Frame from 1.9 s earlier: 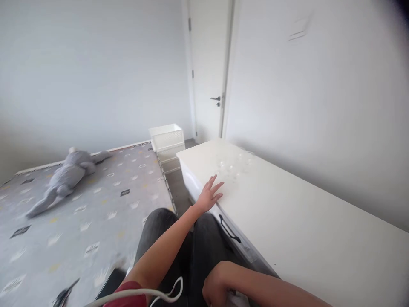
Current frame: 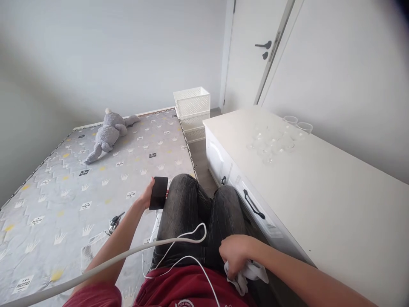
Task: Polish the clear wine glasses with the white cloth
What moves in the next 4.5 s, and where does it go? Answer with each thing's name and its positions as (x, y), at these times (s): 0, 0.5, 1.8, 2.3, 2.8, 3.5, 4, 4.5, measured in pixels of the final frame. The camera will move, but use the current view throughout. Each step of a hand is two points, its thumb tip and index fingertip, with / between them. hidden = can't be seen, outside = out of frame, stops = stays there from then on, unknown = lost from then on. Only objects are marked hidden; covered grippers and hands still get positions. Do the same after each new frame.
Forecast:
white cloth: (248, 275) (249, 276) (248, 272) (249, 269) (216, 227) (248, 174) (244, 178) (245, 179)
smartphone: (158, 193) (160, 192) hidden hidden (156, 214) (156, 214) (156, 214) hidden
right hand: (232, 283)/(237, 270) (232, 282)/(238, 271) (235, 282)/(238, 268) (236, 282)/(238, 268) (218, 224)/(221, 223) (261, 171)/(257, 169) (261, 176)/(250, 170) (261, 175)/(254, 176)

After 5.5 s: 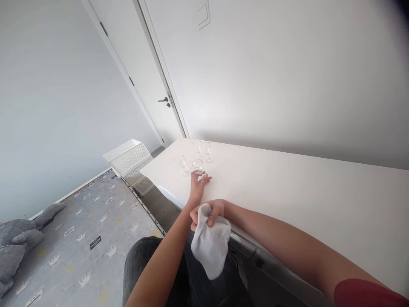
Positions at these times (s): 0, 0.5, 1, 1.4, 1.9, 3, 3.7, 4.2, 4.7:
white cloth: (210, 242) (218, 230) (229, 193) (234, 174) (237, 181) (239, 181) (237, 183) (245, 182) (238, 184)
clear wine glass: (199, 168) (216, 173) (221, 172) (222, 173) (222, 175) (225, 176) stops
left hand: (206, 172)/(201, 171) (223, 175)/(217, 167) (227, 176)/(220, 168) (224, 177)/(219, 168) (228, 179)/(226, 169) (232, 180)/(227, 171) (229, 180)/(228, 173) stops
right hand: (212, 227)/(203, 224) (224, 215)/(214, 205) unknown

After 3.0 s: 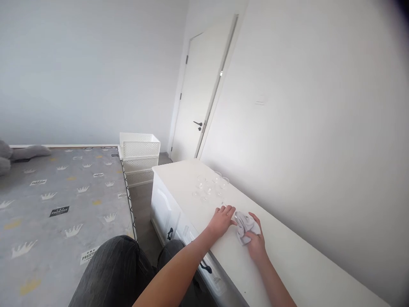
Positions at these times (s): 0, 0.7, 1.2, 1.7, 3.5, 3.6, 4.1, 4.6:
white cloth: (245, 226) (242, 226) (248, 229) (243, 228) (238, 222) (242, 223) (244, 222) (247, 218)
clear wine glass: (230, 215) (232, 216) (235, 218) (232, 217) (235, 222) (238, 228) (239, 225) (243, 222)
right hand: (244, 231)/(247, 213) (238, 232)/(242, 213) (247, 240)/(249, 229) (237, 230)/(242, 213) (237, 218)/(239, 209) (243, 218)/(240, 211) (243, 217)/(247, 212) (242, 219)/(245, 213)

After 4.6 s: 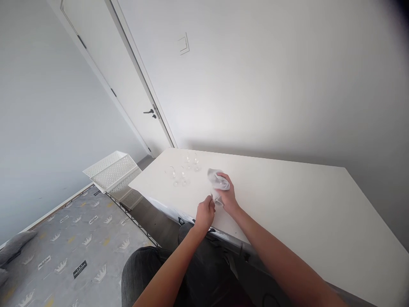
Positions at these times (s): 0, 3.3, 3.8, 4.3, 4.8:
clear wine glass: (217, 188) (259, 161) stops
left hand: (218, 199)/(215, 205) (270, 162)/(263, 157) (274, 162)/(264, 155) (211, 168)/(213, 173) (179, 177)/(184, 179)

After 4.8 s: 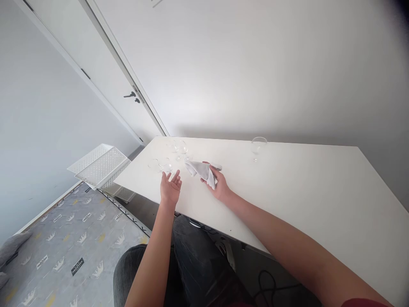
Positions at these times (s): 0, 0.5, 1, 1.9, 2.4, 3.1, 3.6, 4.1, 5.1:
white cloth: (203, 172) (204, 173) (189, 178) (192, 187) (192, 190) (192, 193) (191, 192) (204, 178) (191, 187)
clear wine glass: (167, 168) (172, 174) (172, 188) (172, 192) (175, 189) (176, 193) (177, 192) (194, 175) (195, 189)
left hand: (165, 172)/(171, 173) (166, 173)/(174, 173) (183, 185)/(175, 180) (183, 188)/(175, 182) (188, 192)/(184, 183) (191, 197)/(186, 187) (189, 193)/(183, 184) (184, 195)/(177, 183) (196, 199)/(198, 209)
right hand: (210, 165)/(204, 164) (207, 167)/(205, 169) (198, 188)/(191, 177) (195, 191)/(191, 174) (193, 196)/(187, 174) (191, 200)/(185, 174) (190, 197)/(186, 176) (201, 182)/(205, 170) (201, 190)/(195, 187)

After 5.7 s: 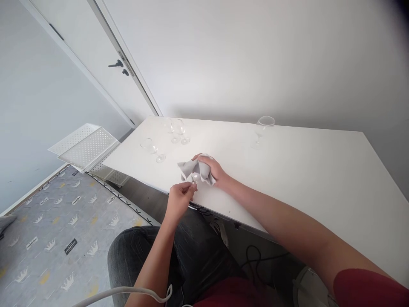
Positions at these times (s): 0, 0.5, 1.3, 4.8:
white cloth: (197, 171) (191, 170) (198, 204) hidden
clear wine glass: (195, 176) (193, 166) (187, 170) (246, 126)
left hand: (197, 184)/(195, 194) (197, 174)/(198, 174) (195, 175)/(184, 164) (255, 130)/(244, 119)
right hand: (197, 158)/(193, 160) (190, 169)/(187, 169) (186, 193)/(185, 190) unknown

